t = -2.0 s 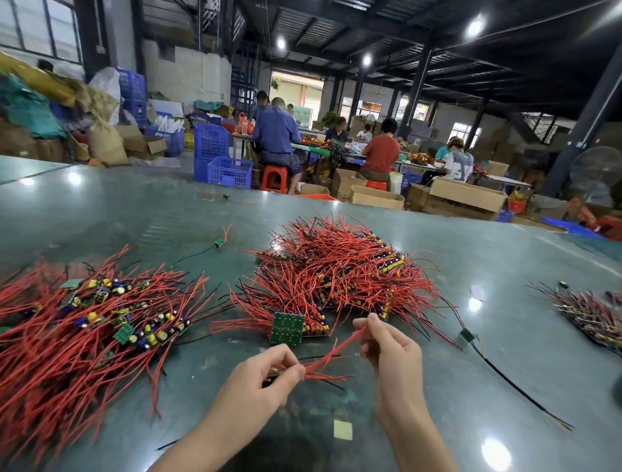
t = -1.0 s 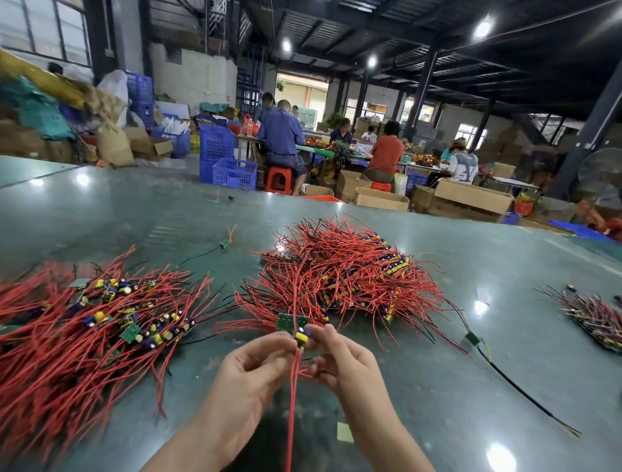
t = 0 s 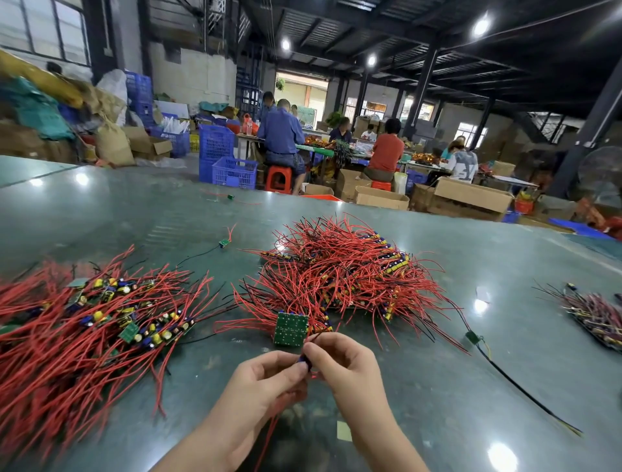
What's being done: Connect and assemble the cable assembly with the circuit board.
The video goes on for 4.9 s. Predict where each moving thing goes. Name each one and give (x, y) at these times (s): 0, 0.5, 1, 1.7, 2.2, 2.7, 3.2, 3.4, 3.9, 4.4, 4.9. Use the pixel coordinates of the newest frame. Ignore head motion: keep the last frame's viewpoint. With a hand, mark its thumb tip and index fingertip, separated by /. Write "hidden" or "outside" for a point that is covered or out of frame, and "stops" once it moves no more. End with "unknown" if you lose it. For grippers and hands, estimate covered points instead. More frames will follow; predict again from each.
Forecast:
small circuit board with red and black wires: (304, 363) (294, 381) (283, 362) (226, 349) hidden hidden hidden hidden hidden hidden hidden
small circuit board with red and black wires: hidden hidden hidden (271, 370) (271, 370) (284, 348) (292, 348) (292, 349) (292, 346) (315, 337) (292, 345)
small circuit board with red and black wires: hidden hidden hidden hidden hidden (276, 347) (282, 349) (282, 350) (281, 348) (273, 385) (273, 385)
left hand: (307, 373)/(315, 365) (304, 361)/(315, 376) (300, 344)/(285, 389) (251, 339)/(224, 368) (233, 366)/(267, 339) (274, 349)/(285, 331) (287, 361)/(290, 337) (287, 362)/(291, 338) (289, 359)/(291, 335) (301, 378)/(306, 343) (293, 361)/(287, 351)
right hand: (302, 349)/(301, 352) (298, 353)/(298, 353) (316, 346)/(308, 349) (355, 324)/(347, 324) (348, 329)/(334, 322) (295, 354)/(293, 351) (294, 354)/(292, 330) (293, 359)/(292, 336) (291, 356)/(291, 340) (308, 349)/(308, 330) (291, 355)/(295, 323)

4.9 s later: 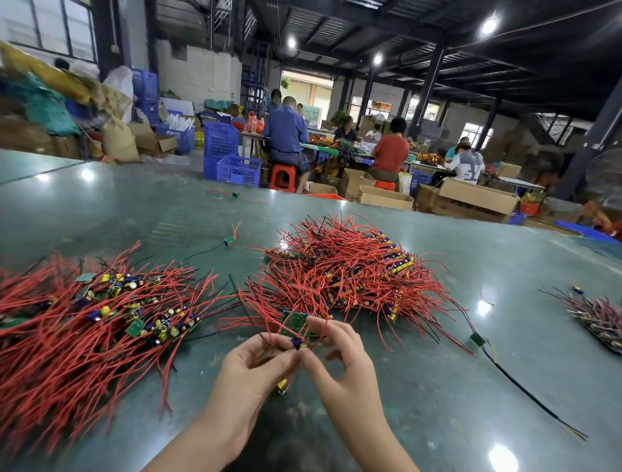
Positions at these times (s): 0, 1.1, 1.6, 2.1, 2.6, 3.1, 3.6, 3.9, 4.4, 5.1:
small circuit board with red and black wires: (298, 343) (300, 336) (307, 333) (311, 335) (295, 334) (291, 331) (290, 331) (288, 328) (274, 323) (310, 363)
left hand: (299, 360)/(293, 349) (280, 342)/(283, 343) (263, 328)/(269, 326) (253, 322)/(252, 321) (230, 315)/(232, 311) (225, 316)/(226, 313) (222, 325)/(224, 321) (217, 317)/(219, 313) (203, 319)/(198, 307) (320, 375)/(313, 337)
right hand: (297, 353)/(302, 321) (323, 340)/(321, 326) (344, 328)/(334, 322) (357, 327)/(343, 324) (357, 327)/(340, 331) (379, 325)/(363, 327) (369, 332)/(366, 326) (379, 321)/(369, 319) (374, 318)/(371, 311) (391, 311)/(389, 304)

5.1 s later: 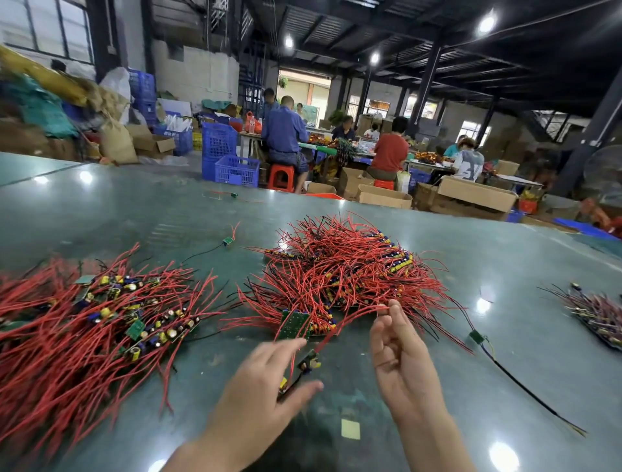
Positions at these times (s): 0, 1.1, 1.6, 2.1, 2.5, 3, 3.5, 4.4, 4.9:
small circuit board with red and black wires: (310, 362) (165, 314) stops
small circuit board with red and black wires: (282, 384) (279, 384) (297, 347) (296, 339) (305, 336) (301, 337) (304, 337) (290, 339) (246, 323)
left hand: (320, 373)/(313, 336) (284, 364)/(281, 363) (296, 357)/(295, 355) (277, 344)/(287, 341) (279, 341)/(293, 337) (269, 332)/(281, 335) (289, 351)/(288, 337) (272, 335)/(260, 337) (236, 310)/(239, 311)
right hand: (390, 310)/(387, 303) (312, 355)/(311, 378) (302, 349)/(301, 340) (313, 340)/(307, 339) (324, 337)/(318, 338) (321, 334)/(316, 339) (322, 334)/(319, 343) (307, 342)/(300, 350) (359, 330)/(360, 323)

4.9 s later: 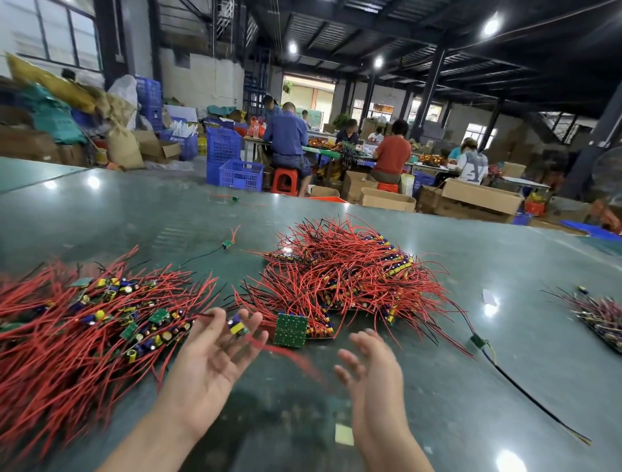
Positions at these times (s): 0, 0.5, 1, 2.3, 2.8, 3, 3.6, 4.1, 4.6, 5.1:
small circuit board with red and black wires: (237, 325) (276, 389) (292, 382) (283, 378) (274, 374) (274, 375) (267, 345) (283, 341) (297, 375) (296, 381)
left hand: (228, 313)/(230, 313) (269, 411)/(289, 326) (297, 383)/(300, 371) (297, 385)/(298, 386) (285, 380)/(285, 377) (283, 381)/(284, 380) (263, 343)/(274, 335) (279, 364)/(280, 343) (310, 388)/(301, 383) (301, 384)/(307, 390)
right hand: (354, 334)/(355, 326) (272, 361)/(272, 379) (286, 357)/(286, 358) (313, 347)/(318, 351) (348, 331)/(350, 335) (357, 328)/(357, 330) (338, 321)/(319, 332) (302, 335)/(285, 332) (295, 352)/(298, 366) (297, 352)/(299, 354)

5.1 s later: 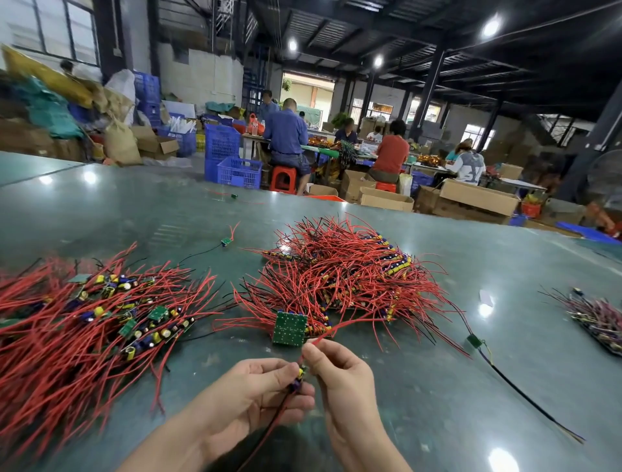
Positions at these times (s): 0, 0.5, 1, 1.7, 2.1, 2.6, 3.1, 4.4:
small circuit board with red and black wires: (296, 380) (295, 394) (287, 402) (290, 399) (283, 406) hidden hidden hidden
green circuit board panel with wires: (290, 329) (290, 329) (290, 329) (290, 329) (290, 329) (290, 329) (290, 329) (287, 356)
left hand: (301, 382)/(307, 388) (306, 395)/(301, 402) (295, 404)/(290, 410) (298, 403)/(294, 409) (296, 408)/(288, 414) (160, 288)/(134, 263) (292, 367)/(275, 320) (286, 371)/(281, 345)
right hand: (297, 350)/(300, 352) (337, 333)/(331, 337) (347, 334)/(345, 339) (353, 333)/(354, 342) (378, 326)/(377, 335) (379, 327)/(377, 332) (301, 355)/(317, 320) (293, 355)/(298, 330)

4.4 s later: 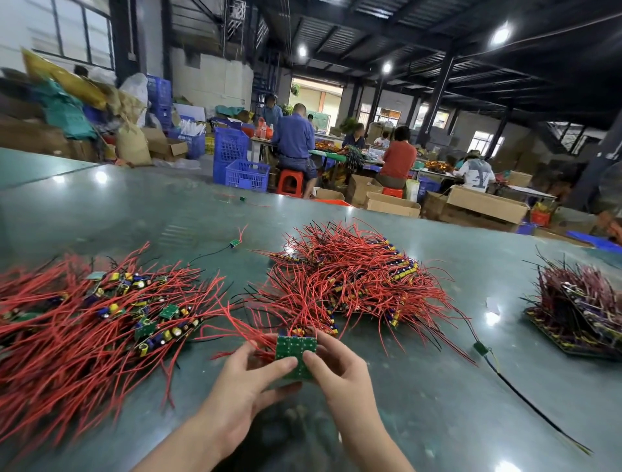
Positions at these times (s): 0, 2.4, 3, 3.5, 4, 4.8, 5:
green circuit board panel with wires: (295, 356) (208, 372) stops
small circuit board with red and black wires: hidden (320, 339) (309, 348) (320, 339) (299, 360) (306, 361) (307, 363)
small circuit board with red and black wires: hidden (304, 348) (289, 351) (285, 356) (301, 389) stops
left hand: (294, 371)/(289, 346) (304, 357)/(309, 344) (297, 364)/(304, 347) (289, 351)/(311, 340) (304, 348)/(320, 345) (311, 355)/(320, 369) (312, 348)/(310, 379)

